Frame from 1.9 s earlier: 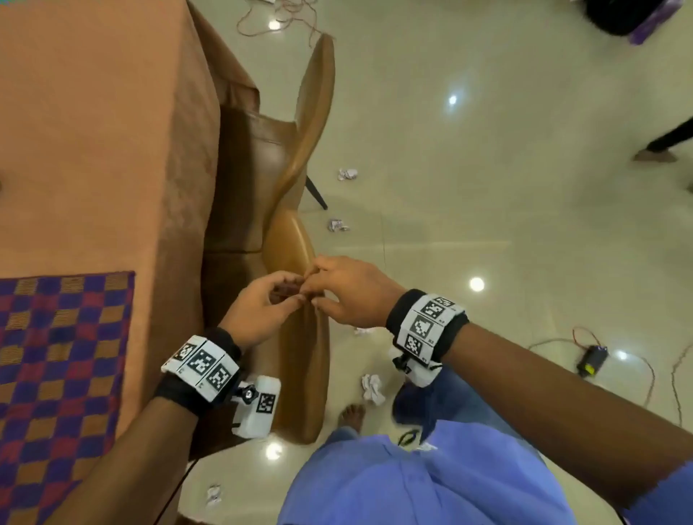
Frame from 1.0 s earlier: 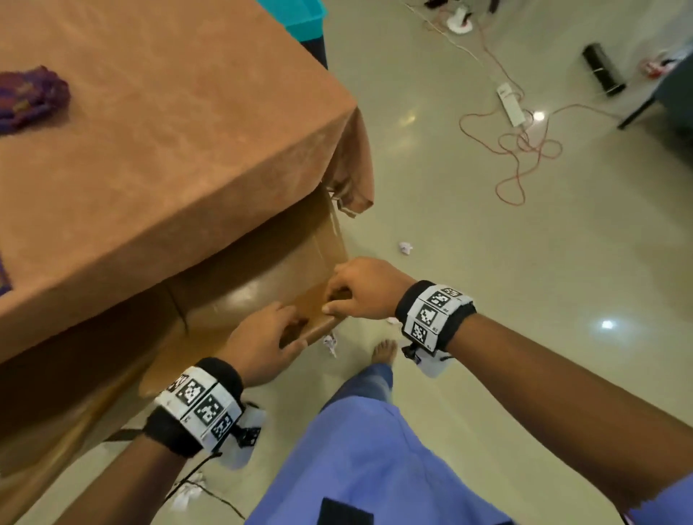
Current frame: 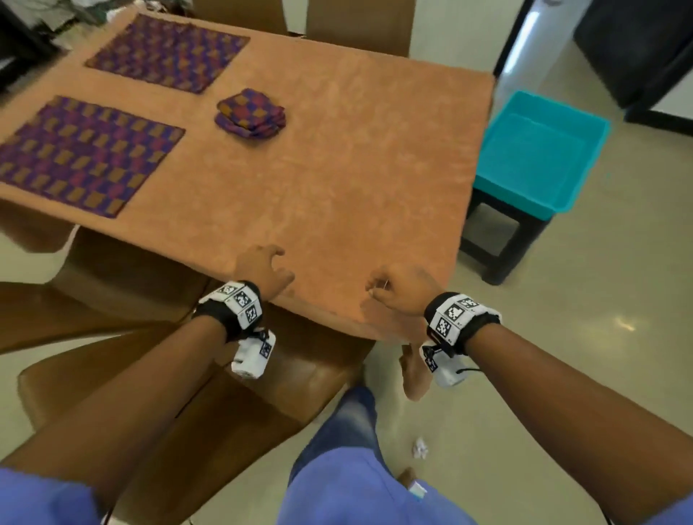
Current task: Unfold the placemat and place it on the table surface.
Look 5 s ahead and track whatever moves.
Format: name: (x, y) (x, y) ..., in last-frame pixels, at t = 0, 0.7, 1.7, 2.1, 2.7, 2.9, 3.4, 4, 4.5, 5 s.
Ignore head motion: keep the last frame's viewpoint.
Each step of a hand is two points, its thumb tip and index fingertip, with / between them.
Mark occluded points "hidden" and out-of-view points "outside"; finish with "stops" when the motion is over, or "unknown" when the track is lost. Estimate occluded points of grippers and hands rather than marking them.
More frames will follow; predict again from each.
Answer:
purple checkered placemat: (250, 110) (239, 102) (304, 154) (268, 135) (276, 215) (283, 216) (272, 193) (267, 212) (259, 214) (257, 198)
left hand: (293, 272)/(283, 252) (261, 203)/(243, 178) (293, 165)/(292, 146) (217, 136)/(229, 133) (250, 240)/(237, 222) (252, 240)/(247, 227) (232, 203)/(237, 196) (275, 166)/(277, 152) (302, 225)/(286, 215) (308, 242)/(292, 219)
right hand: (373, 290)/(370, 290) (249, 130)/(249, 117) (285, 133)/(283, 133) (291, 118)/(281, 120) (282, 205)/(279, 185) (286, 199)/(281, 183) (297, 174)/(296, 169) (308, 236)/(314, 243) (316, 200)/(328, 195) (305, 187)/(314, 185)

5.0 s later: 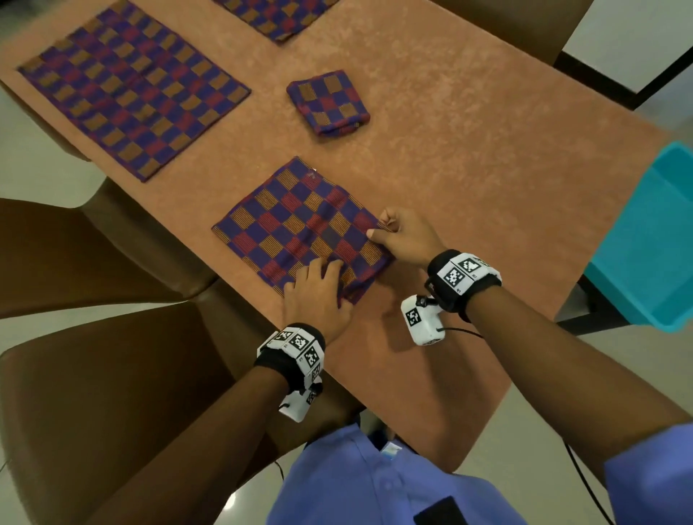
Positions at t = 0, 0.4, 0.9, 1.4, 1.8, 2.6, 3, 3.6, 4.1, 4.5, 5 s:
purple checkered placemat: (305, 229) (377, 213) (369, 294) (365, 287) (362, 283) (352, 268) (341, 261) stops
purple checkered placemat: (328, 103) (328, 103) (328, 103) (328, 103) (328, 103) (328, 103) (328, 103) (331, 80) (393, 152) (425, 178) (540, 195)
left hand: (348, 300)/(339, 263) (285, 254)/(291, 227) (255, 295)/(262, 290) (290, 224)/(275, 204) (275, 207)/(287, 181) (265, 200)/(281, 176) (260, 178)/(275, 169) (306, 216)/(304, 183) (357, 197)/(352, 164) (443, 199)/(432, 163) (565, 212)/(563, 177)
right hand: (367, 233)/(379, 235) (464, 211)/(471, 216) (447, 401)/(469, 413) (453, 262)/(463, 242) (475, 257)/(479, 259) (333, 160)/(315, 147) (317, 143)/(306, 140) (347, 71)/(344, 65) (401, 117)/(398, 121) (437, 176)/(432, 156) (585, 177)/(571, 159)

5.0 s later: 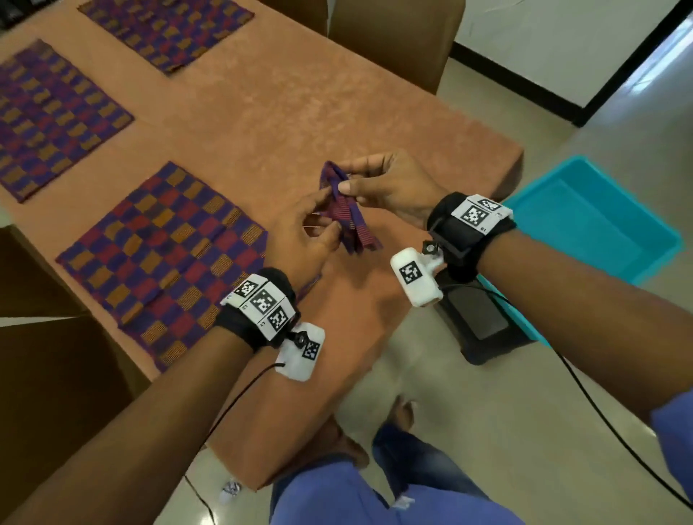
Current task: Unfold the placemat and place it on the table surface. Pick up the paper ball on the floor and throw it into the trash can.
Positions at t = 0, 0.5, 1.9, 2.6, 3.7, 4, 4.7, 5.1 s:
purple checkered placemat: (346, 208) (372, 209) outside (324, 109) (352, 134) (339, 155) (339, 155) hidden
left hand: (335, 224)/(333, 190) (331, 173)/(333, 177) outside (345, 166)/(357, 168) (401, 245)/(400, 235) (412, 287)/(411, 273) (462, 524)/(455, 512) outside
right hand: (343, 189)/(335, 173) (397, 143)/(389, 132) outside (432, 116)/(413, 118) (449, 179)/(441, 164) (447, 231)/(440, 218) (528, 517)/(515, 510) (458, 498)/(452, 492)

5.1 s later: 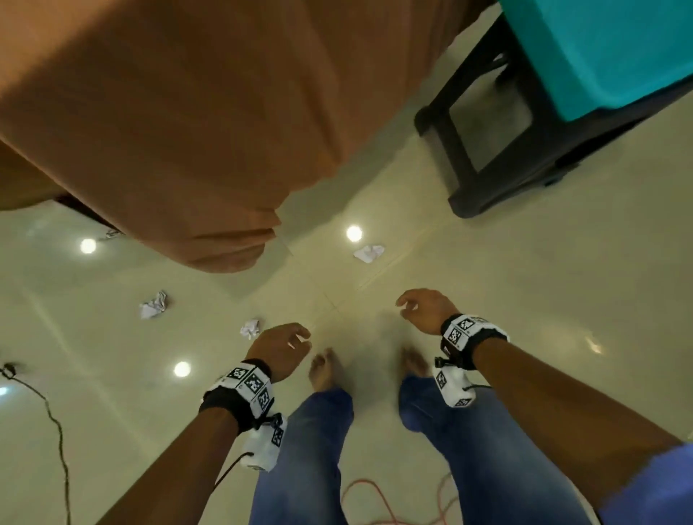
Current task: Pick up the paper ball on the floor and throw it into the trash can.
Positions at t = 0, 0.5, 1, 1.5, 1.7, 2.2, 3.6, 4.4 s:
crumpled paper ball: (250, 329) (250, 326) (251, 353) (111, 423) (66, 422) (78, 335) outside hidden
crumpled paper ball: (369, 253) (365, 256) (332, 309) (196, 343) hidden hidden hidden hidden
crumpled paper ball: (154, 305) (154, 305) (154, 305) (154, 305) (154, 305) (149, 319) hidden hidden
crumpled paper ball: hidden (115, 233) (115, 233) (115, 233) (115, 233) (115, 233) (58, 307) outside
left hand: (309, 344)/(310, 341) (257, 331)/(248, 318) (252, 359)/(250, 353) (106, 429)/(109, 417) (63, 426)/(61, 415) (76, 335)/(75, 328) outside outside
right hand: (404, 314)/(397, 309) (353, 272)/(358, 251) (328, 314)/(335, 317) (190, 354)/(180, 351) (142, 337)/(129, 337) (144, 319)/(137, 314) (44, 316)/(43, 312) outside

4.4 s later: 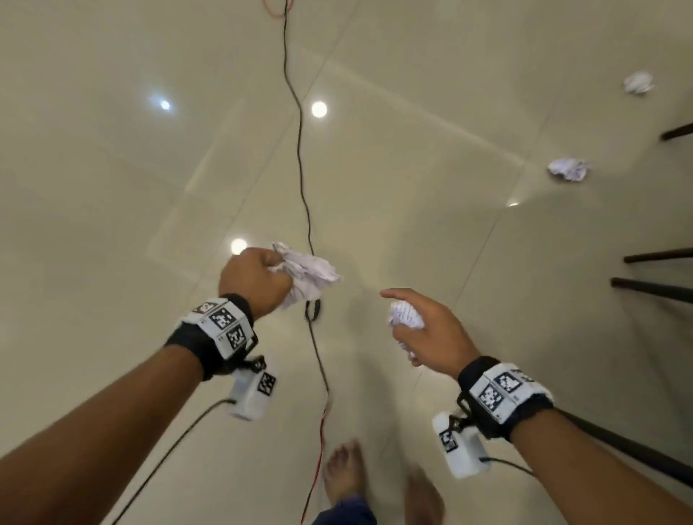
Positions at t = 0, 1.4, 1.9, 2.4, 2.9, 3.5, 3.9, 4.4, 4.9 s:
crumpled paper ball: (405, 317) (597, 132) (627, 75) outside outside outside outside outside outside
large crumpled paper ball: (305, 275) outside outside outside outside hidden hidden hidden outside
crumpled paper ball: (568, 169) (603, 114) hidden hidden hidden hidden hidden hidden hidden
crumpled paper ball: (639, 82) (639, 82) (629, 67) outside outside hidden hidden hidden hidden
left hand: (286, 273)/(294, 268) (597, 4)/(605, 2) outside outside outside outside outside outside outside
right hand: (394, 326)/(378, 295) (604, 113)/(608, 123) (638, 60)/(642, 67) outside outside outside outside outside outside

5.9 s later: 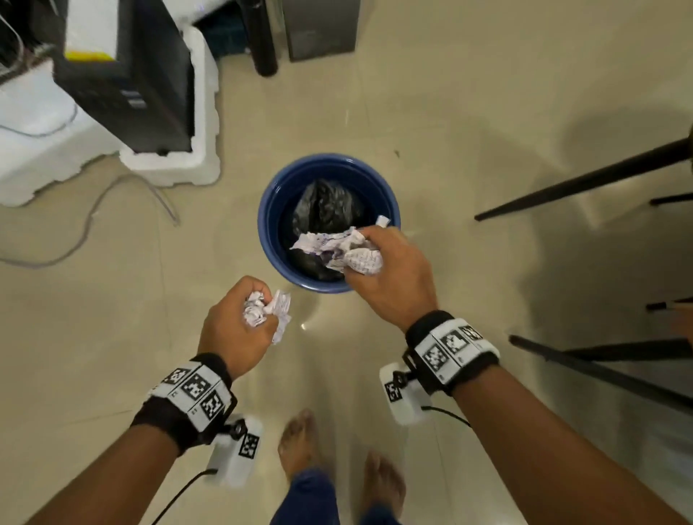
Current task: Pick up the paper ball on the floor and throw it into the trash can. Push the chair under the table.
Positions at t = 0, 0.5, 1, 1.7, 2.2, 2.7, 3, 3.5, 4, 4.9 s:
crumpled paper ball: (256, 310) (287, 268) hidden hidden hidden hidden hidden hidden hidden hidden
large crumpled paper ball: (279, 319) (302, 276) (330, 231) hidden hidden hidden hidden hidden hidden hidden
crumpled paper ball: (278, 304) (303, 268) hidden hidden hidden hidden hidden hidden hidden hidden
left hand: (270, 319)/(266, 302) (300, 279)/(297, 266) (329, 254)/(320, 220) (281, 476)/(297, 452) unknown
right hand: (347, 268)/(352, 236) (357, 277)/(351, 254) (380, 295)/(368, 287) (510, 508)/(468, 476) unknown

